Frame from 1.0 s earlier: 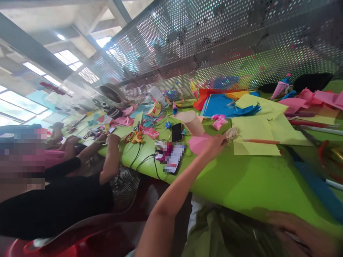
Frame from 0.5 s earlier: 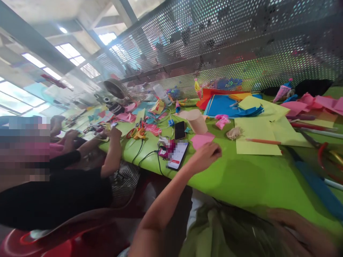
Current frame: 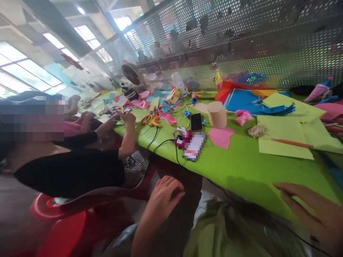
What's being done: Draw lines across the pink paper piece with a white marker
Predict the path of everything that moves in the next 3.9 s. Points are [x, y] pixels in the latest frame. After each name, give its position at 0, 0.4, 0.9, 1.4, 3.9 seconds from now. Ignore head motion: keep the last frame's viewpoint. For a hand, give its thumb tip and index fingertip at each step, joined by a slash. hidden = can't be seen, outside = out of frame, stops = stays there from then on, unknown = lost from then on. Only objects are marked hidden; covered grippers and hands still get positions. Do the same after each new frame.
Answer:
pink paper piece with a rounded corner: [221, 137] [219, 137] [227, 137] [235, 136] [268, 168]
left hand: [183, 189]/[184, 189] [221, 173]/[221, 158] [227, 163]/[225, 148] [230, 161]/[229, 148] unknown
right hand: [277, 194]/[267, 181] [226, 143]/[221, 138] [233, 139]/[231, 138] [239, 140]/[237, 137] [293, 163]/[295, 168]

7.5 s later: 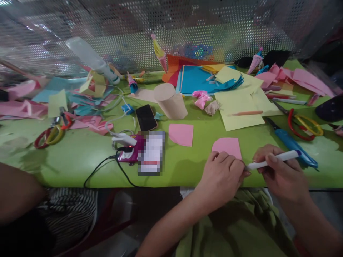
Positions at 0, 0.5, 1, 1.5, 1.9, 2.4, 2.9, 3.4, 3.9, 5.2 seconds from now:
pink paper piece with a rounded corner: [227, 148] [227, 148] [227, 148] [227, 148] [229, 153] [232, 153] stops
white marker with a purple end: [274, 159] [270, 154] [297, 139] [269, 142] [267, 138] [260, 138] [258, 139] [256, 139] [256, 139] [260, 146]
small white marker cap: [249, 167] [247, 165] [210, 150] [185, 140] [194, 141] stops
left hand: [247, 171]/[239, 171] [249, 167]/[239, 169] [217, 157]/[216, 161] [196, 147]/[197, 134] [225, 158]/[227, 146] [227, 161]/[227, 146] stops
right hand: [265, 153]/[261, 161] [260, 148]/[260, 156] [295, 129]/[286, 135] [265, 139]/[259, 139] [260, 135]/[257, 136] [251, 137]/[252, 137] [246, 138]/[249, 138] [245, 139]/[247, 139] [245, 139]/[247, 140] [248, 144]/[250, 148]

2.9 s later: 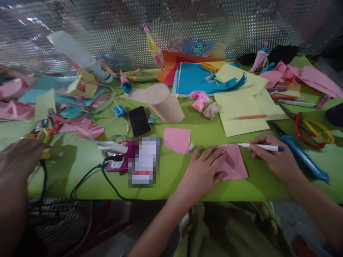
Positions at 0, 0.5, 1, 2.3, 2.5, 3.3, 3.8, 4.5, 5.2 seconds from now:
white marker with a purple end: [261, 147] [259, 147] [259, 147] [263, 155] [264, 157] [266, 167] [266, 168] [257, 148] [257, 149]
right hand: [248, 147]/[251, 146] [248, 147]/[250, 146] [248, 148]/[250, 147] [250, 153]/[253, 157] [251, 156]/[255, 160] [253, 169]/[258, 172] [253, 168]/[258, 172] [246, 149]/[248, 147] [246, 150]/[248, 149]

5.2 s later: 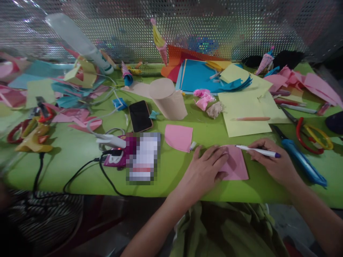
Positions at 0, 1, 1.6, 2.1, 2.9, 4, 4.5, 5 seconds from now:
white marker with a purple end: [259, 151] [263, 164] [265, 172] [265, 158] [255, 151] [259, 162] [261, 171] [266, 162]
right hand: [249, 152]/[250, 150] [250, 164]/[254, 167] [253, 173]/[257, 177] [253, 157]/[254, 158] [245, 151]/[245, 150] [247, 161]/[250, 165] [250, 171]/[253, 176] [254, 162]/[255, 161]

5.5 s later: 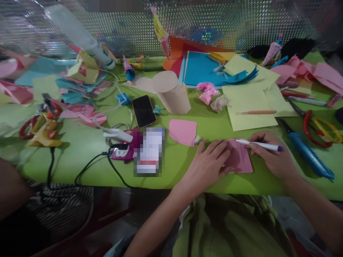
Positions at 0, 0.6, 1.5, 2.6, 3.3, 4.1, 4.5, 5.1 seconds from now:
white marker with a purple end: [259, 145] [255, 143] [261, 153] [259, 145] [252, 142] [257, 153] [259, 162] [261, 167]
left hand: [234, 168]/[231, 149] [228, 165]/[229, 153] [227, 164]/[228, 154] [227, 164]/[227, 155] [229, 164]/[228, 154] [226, 161]/[228, 153] stops
right hand: [249, 143]/[249, 142] [246, 142]/[247, 142] [248, 151]/[250, 155] [247, 145]/[248, 144] [241, 143]/[243, 141] [245, 153]/[248, 156] [247, 161]/[251, 166] [248, 166]/[254, 171]

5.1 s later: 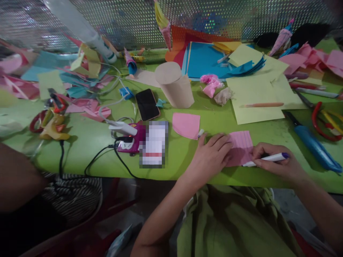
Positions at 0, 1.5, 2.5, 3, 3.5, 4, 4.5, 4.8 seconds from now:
white marker with a purple end: [266, 160] [256, 144] [265, 156] [251, 135] [251, 139] [252, 150] [256, 162] [258, 161]
left hand: [229, 154]/[233, 145] [228, 156]/[230, 147] [226, 155]/[230, 148] [228, 158]/[228, 149] [227, 156]/[227, 151] [225, 155]/[227, 151] [226, 155]/[228, 149] [224, 159]/[228, 149]
right hand: [253, 158]/[258, 163] [245, 143]/[247, 147] [251, 154]/[253, 157] [240, 134]/[243, 135] [239, 137]/[242, 139] [240, 149]/[244, 153] [243, 162]/[247, 166] [245, 158]/[248, 163]

